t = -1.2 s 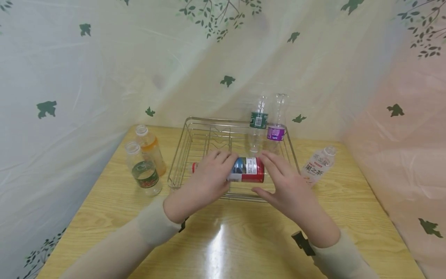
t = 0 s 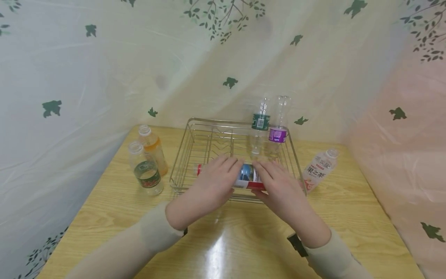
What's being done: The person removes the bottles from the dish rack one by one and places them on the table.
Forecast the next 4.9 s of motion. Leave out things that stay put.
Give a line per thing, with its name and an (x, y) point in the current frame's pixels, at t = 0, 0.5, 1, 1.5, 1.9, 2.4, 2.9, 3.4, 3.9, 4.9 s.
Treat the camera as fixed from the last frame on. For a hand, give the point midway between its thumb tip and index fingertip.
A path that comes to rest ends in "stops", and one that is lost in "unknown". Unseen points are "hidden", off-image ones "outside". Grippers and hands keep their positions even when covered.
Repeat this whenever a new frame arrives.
clear bottle with red and white label: (242, 175) (247, 174) (259, 170) (267, 168) (276, 167) (286, 168) (299, 168) (316, 165) (333, 170) (335, 184)
left hand: (238, 174) (231, 167) (210, 165) (198, 167) (193, 169) unknown
right hand: (253, 178) (260, 178) (273, 177) (282, 178) (289, 178) (296, 180) (303, 180) (315, 177) (327, 181) (324, 189)

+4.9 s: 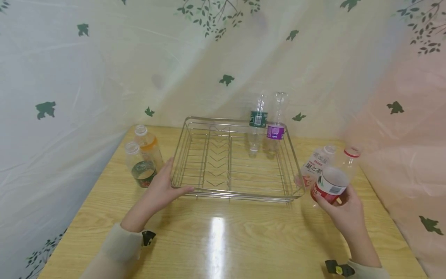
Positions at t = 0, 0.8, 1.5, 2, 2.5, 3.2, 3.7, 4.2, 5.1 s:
clear bottle with red and white label: (333, 180) (324, 187) (323, 187) (321, 189) (314, 189) stops
right hand: (323, 186) (315, 192) (314, 194) (322, 189) (330, 183) (335, 176) (343, 172) (346, 167) (347, 159)

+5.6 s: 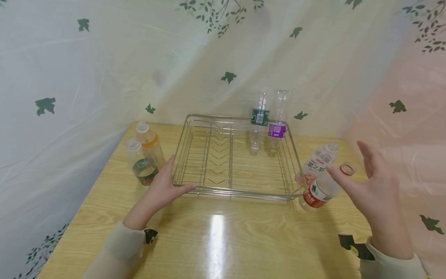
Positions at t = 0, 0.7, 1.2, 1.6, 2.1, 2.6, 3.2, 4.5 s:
right hand: (345, 154) (331, 151) (316, 152) (307, 151) (300, 146) (296, 141) (289, 133) (279, 123)

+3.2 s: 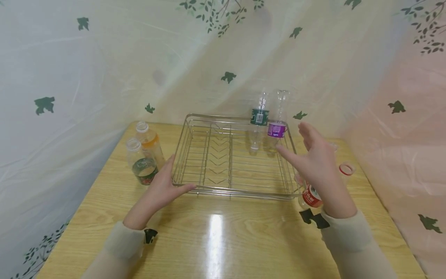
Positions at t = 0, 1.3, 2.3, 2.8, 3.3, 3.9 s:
right hand: (289, 133) (279, 123) (271, 120) (267, 122) (263, 126) (258, 127)

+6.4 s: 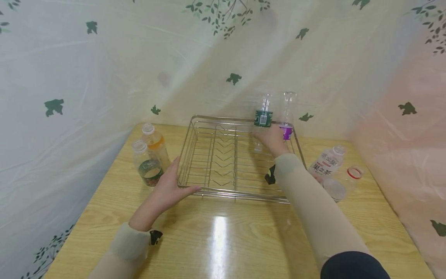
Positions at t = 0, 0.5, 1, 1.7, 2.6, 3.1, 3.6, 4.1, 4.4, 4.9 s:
clear bottle with dark green label: (263, 121) (262, 121) (261, 119) (259, 114) (257, 110) (258, 111) (260, 113) (261, 116) (261, 119) (262, 123)

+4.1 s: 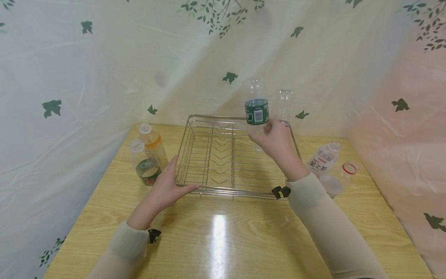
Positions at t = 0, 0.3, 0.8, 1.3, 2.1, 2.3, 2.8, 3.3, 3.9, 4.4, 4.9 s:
clear bottle with dark green label: (256, 114) (257, 117) (258, 121) (258, 124) (258, 131) (258, 133) (258, 137) (257, 139) (255, 144) (254, 148) (252, 153)
right hand: (257, 130) (257, 132) (259, 136) (258, 137) (263, 144) (264, 146) (264, 148) (264, 148) (264, 153) (264, 157) (265, 160)

